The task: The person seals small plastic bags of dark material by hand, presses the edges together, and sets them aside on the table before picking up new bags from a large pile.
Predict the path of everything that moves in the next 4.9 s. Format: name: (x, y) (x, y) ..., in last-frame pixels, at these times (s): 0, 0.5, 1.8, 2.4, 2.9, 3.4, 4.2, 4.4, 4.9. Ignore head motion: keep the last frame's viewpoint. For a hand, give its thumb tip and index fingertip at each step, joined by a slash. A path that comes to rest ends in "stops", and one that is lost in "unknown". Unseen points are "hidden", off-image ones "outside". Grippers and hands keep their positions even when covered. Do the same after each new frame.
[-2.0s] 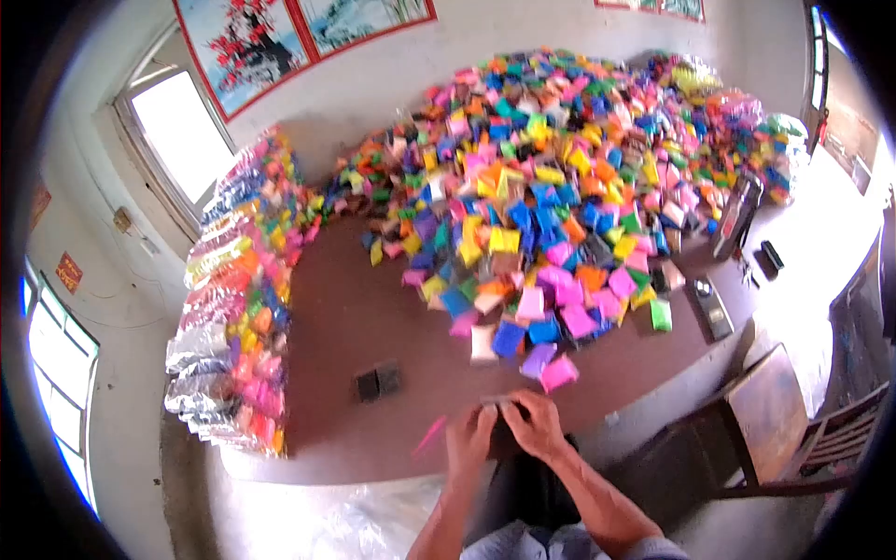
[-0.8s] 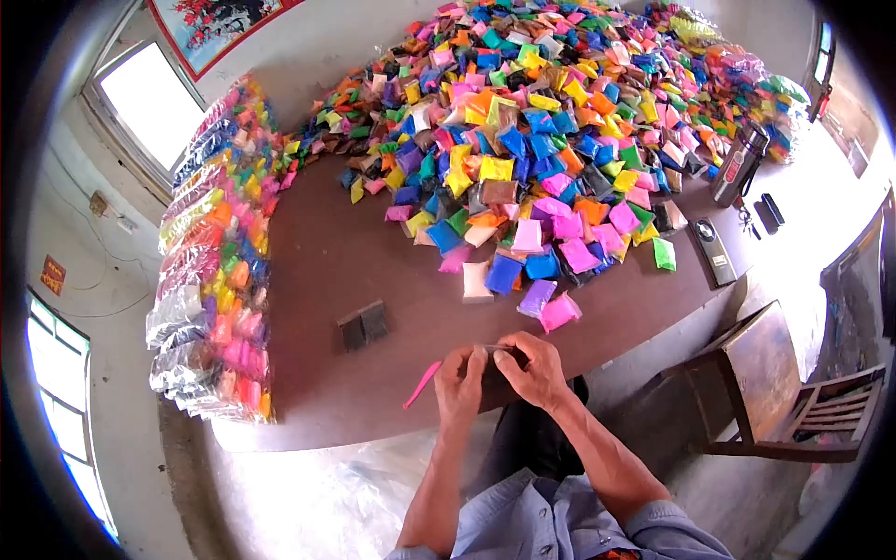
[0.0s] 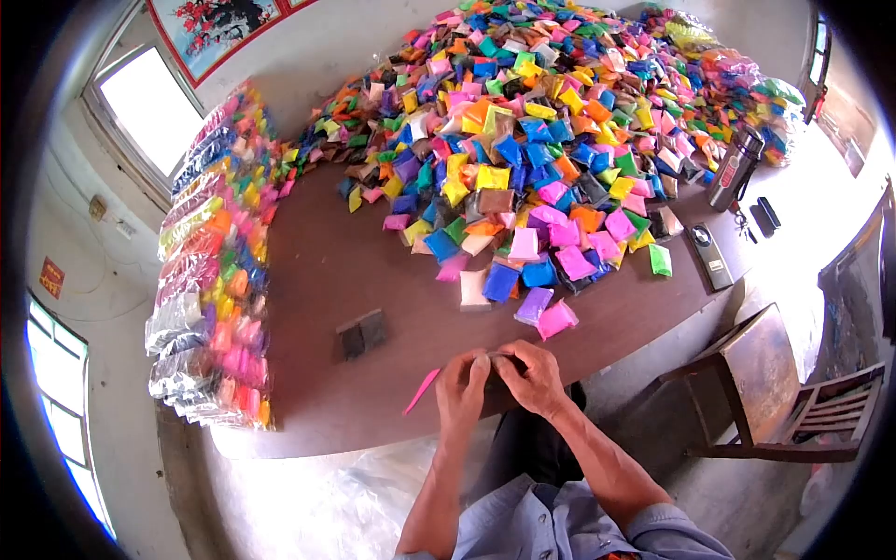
small plastic bag of black clay: (493, 370) (495, 368) (498, 350) (500, 345) (496, 355) (495, 363) (494, 369) stops
right hand: (499, 360)/(501, 354) (501, 358)/(502, 352) (505, 350)/(510, 341) (506, 349)/(513, 333) (504, 355)/(504, 343) (503, 359)/(502, 351) stops

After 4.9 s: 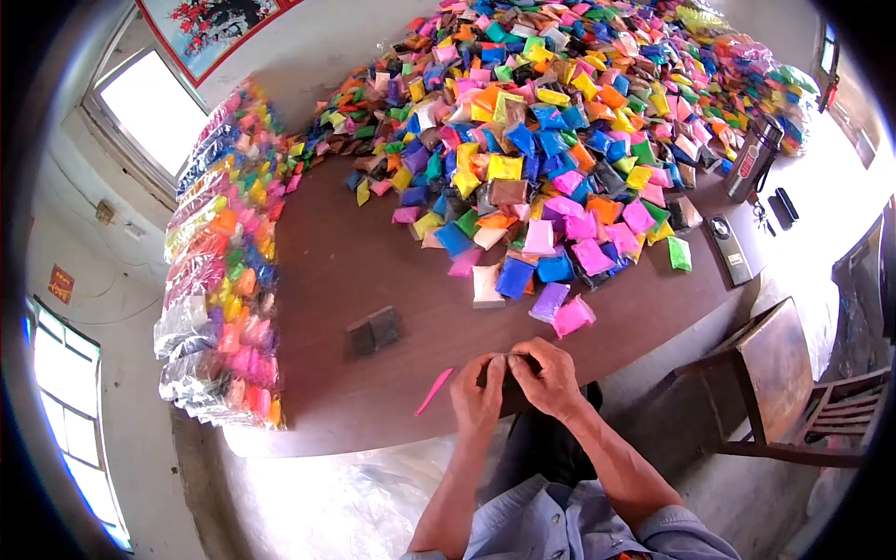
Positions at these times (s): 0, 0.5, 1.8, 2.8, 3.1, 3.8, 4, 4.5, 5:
small plastic bag of black clay: (507, 371) (513, 370) (507, 361) (515, 354) (507, 349) (517, 341) (513, 340) (510, 342) (507, 353)
right hand: (516, 360)/(517, 353) (519, 354)/(518, 352) (520, 348)/(520, 349) (531, 342)/(530, 345) (523, 347)/(524, 345) (523, 348)/(529, 331) (522, 349)/(527, 328) (520, 353)/(527, 329) (516, 359)/(516, 339)

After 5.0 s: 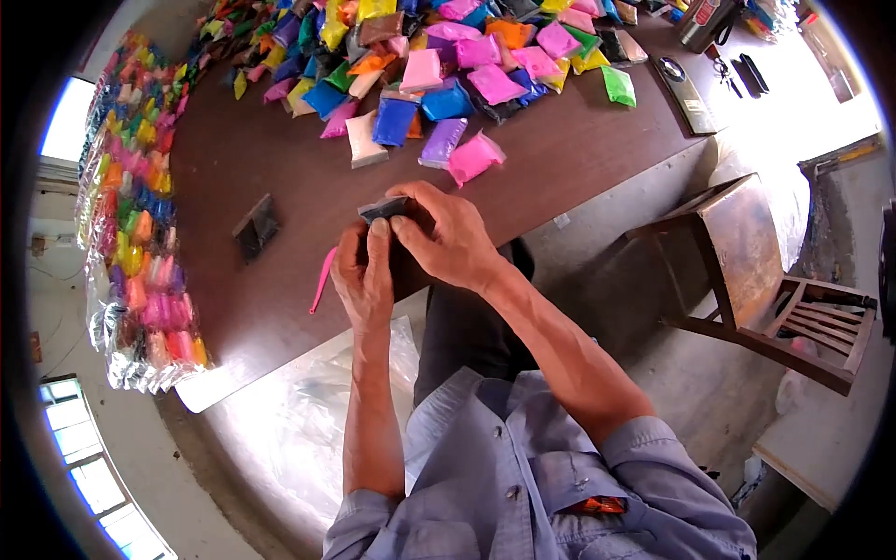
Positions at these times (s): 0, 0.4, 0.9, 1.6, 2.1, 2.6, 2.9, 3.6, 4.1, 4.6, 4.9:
small plastic bag of black clay: (386, 216) (382, 225) (386, 232) (415, 212) (394, 246) (401, 245) (401, 247) (399, 243) stops
left hand: (378, 223)/(380, 226) (364, 219)/(379, 223) (368, 225)/(376, 224) (318, 278)/(301, 275) (318, 284)/(312, 281) (317, 280)/(311, 279) (315, 282)/(312, 283) (314, 281)/(309, 284) (316, 281)/(309, 280) (314, 285)/(310, 281) (309, 279)/(309, 284)
right hand: (398, 220)/(396, 195) (396, 223)/(396, 206) (398, 222)/(401, 214) (408, 213)/(413, 196) (397, 271)/(393, 246) (417, 265)/(422, 228) (422, 269)/(424, 233) (409, 293)/(396, 249) (416, 282)/(405, 246) (424, 279)/(413, 247) (425, 278)/(412, 248)

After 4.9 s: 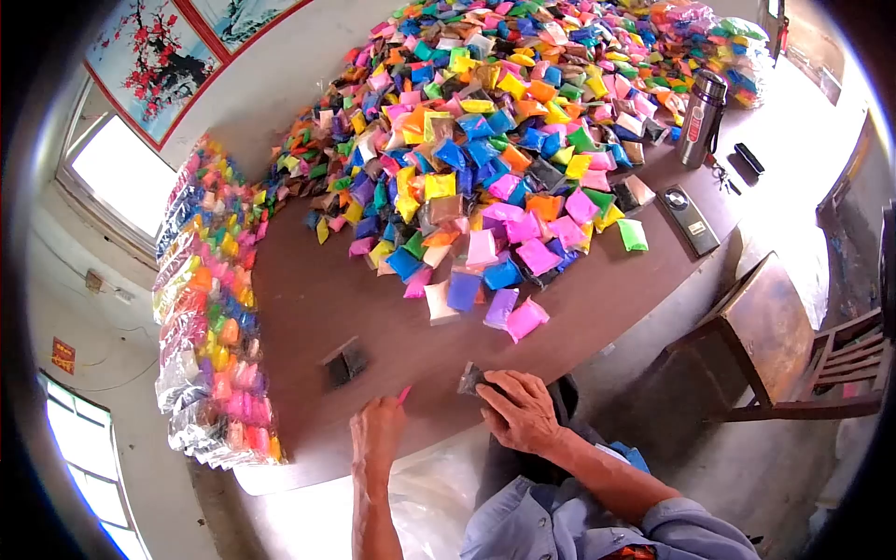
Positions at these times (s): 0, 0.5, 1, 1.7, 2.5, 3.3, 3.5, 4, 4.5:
pink plastic sculpting knife: (402, 396) (466, 387) (457, 377) (473, 379) (457, 385) (470, 380) (473, 372) (470, 384) (467, 391)
left hand: (395, 407)/(394, 410) (461, 397)/(457, 395) (450, 385)/(444, 386) (464, 387)/(456, 388) (446, 397)/(439, 377) (462, 390)/(456, 390) (463, 378)/(456, 377) (461, 393)/(454, 394) (463, 402)/(457, 403)

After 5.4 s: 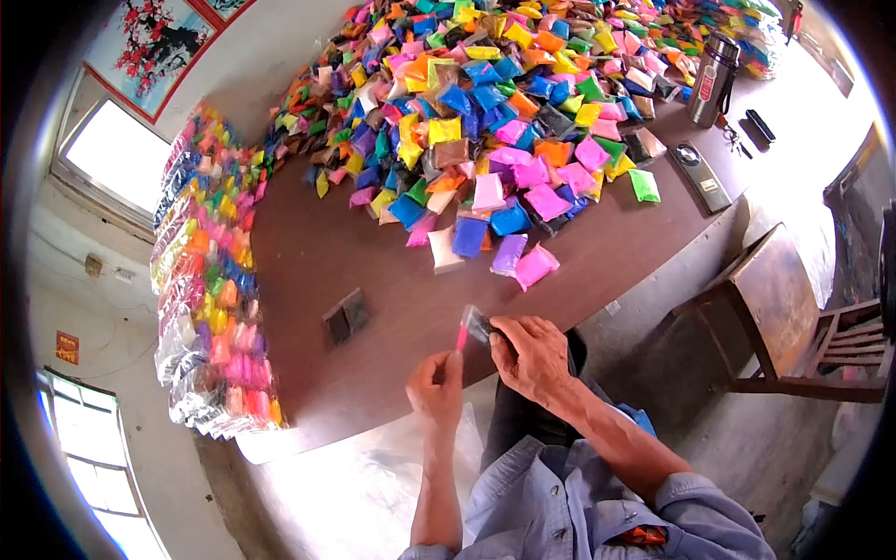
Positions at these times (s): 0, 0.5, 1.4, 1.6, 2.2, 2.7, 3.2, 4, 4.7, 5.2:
pink plastic sculpting knife: (461, 342) (467, 327) (470, 306) (480, 327) (475, 327) (476, 329) (477, 334) (454, 328) (456, 338) (454, 341)
left hand: (455, 355)/(450, 356) (456, 338)/(452, 336) (462, 315)/(457, 317) (472, 336)/(465, 337) (466, 338)/(460, 337) (465, 340)/(461, 342) (468, 347)/(462, 347) (448, 339)/(442, 343) (449, 351)/(446, 355) (449, 354)/(444, 359)

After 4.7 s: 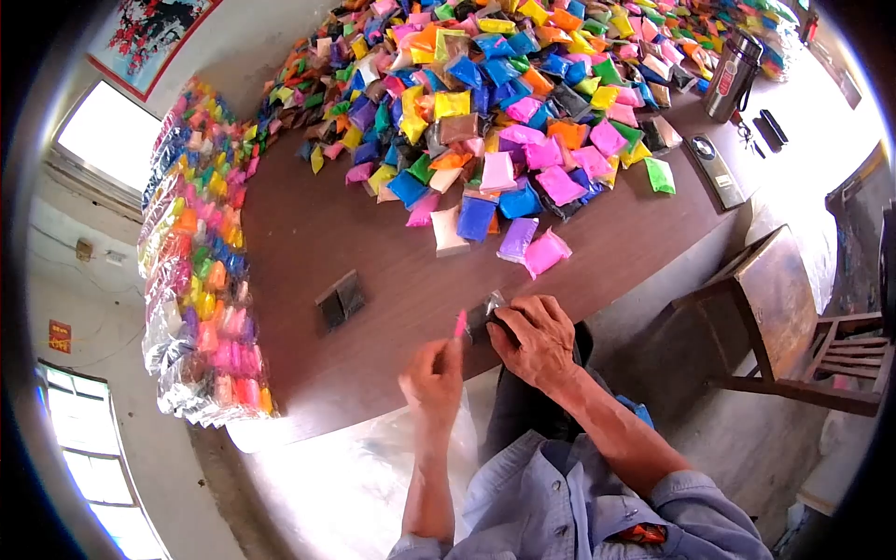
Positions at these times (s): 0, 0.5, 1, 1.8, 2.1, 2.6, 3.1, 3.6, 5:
small plastic bag of black clay: (484, 315) (483, 318) (479, 323) (473, 318) (475, 318) (480, 328) (471, 328) (473, 329) (431, 308)
pink plastic sculpting knife: (459, 328) (457, 331) (455, 332) (472, 325) (427, 323) (393, 333) (393, 332) (394, 333) (380, 338)
left hand: (453, 341)/(449, 346) (452, 345)/(446, 350) (449, 347)/(443, 349) (465, 344)/(458, 346) (428, 340)/(423, 342) (390, 347)/(386, 348) (392, 346)/(389, 348) (391, 347)/(388, 351) (382, 351)/(377, 355)
right hand: (497, 328)/(502, 314) (498, 336)/(503, 313) (498, 342)/(497, 311) (490, 329)/(498, 312) (491, 321)/(498, 313) (493, 312)/(503, 309) (478, 365)/(479, 321) (476, 375)/(479, 328) (448, 329)/(433, 307)

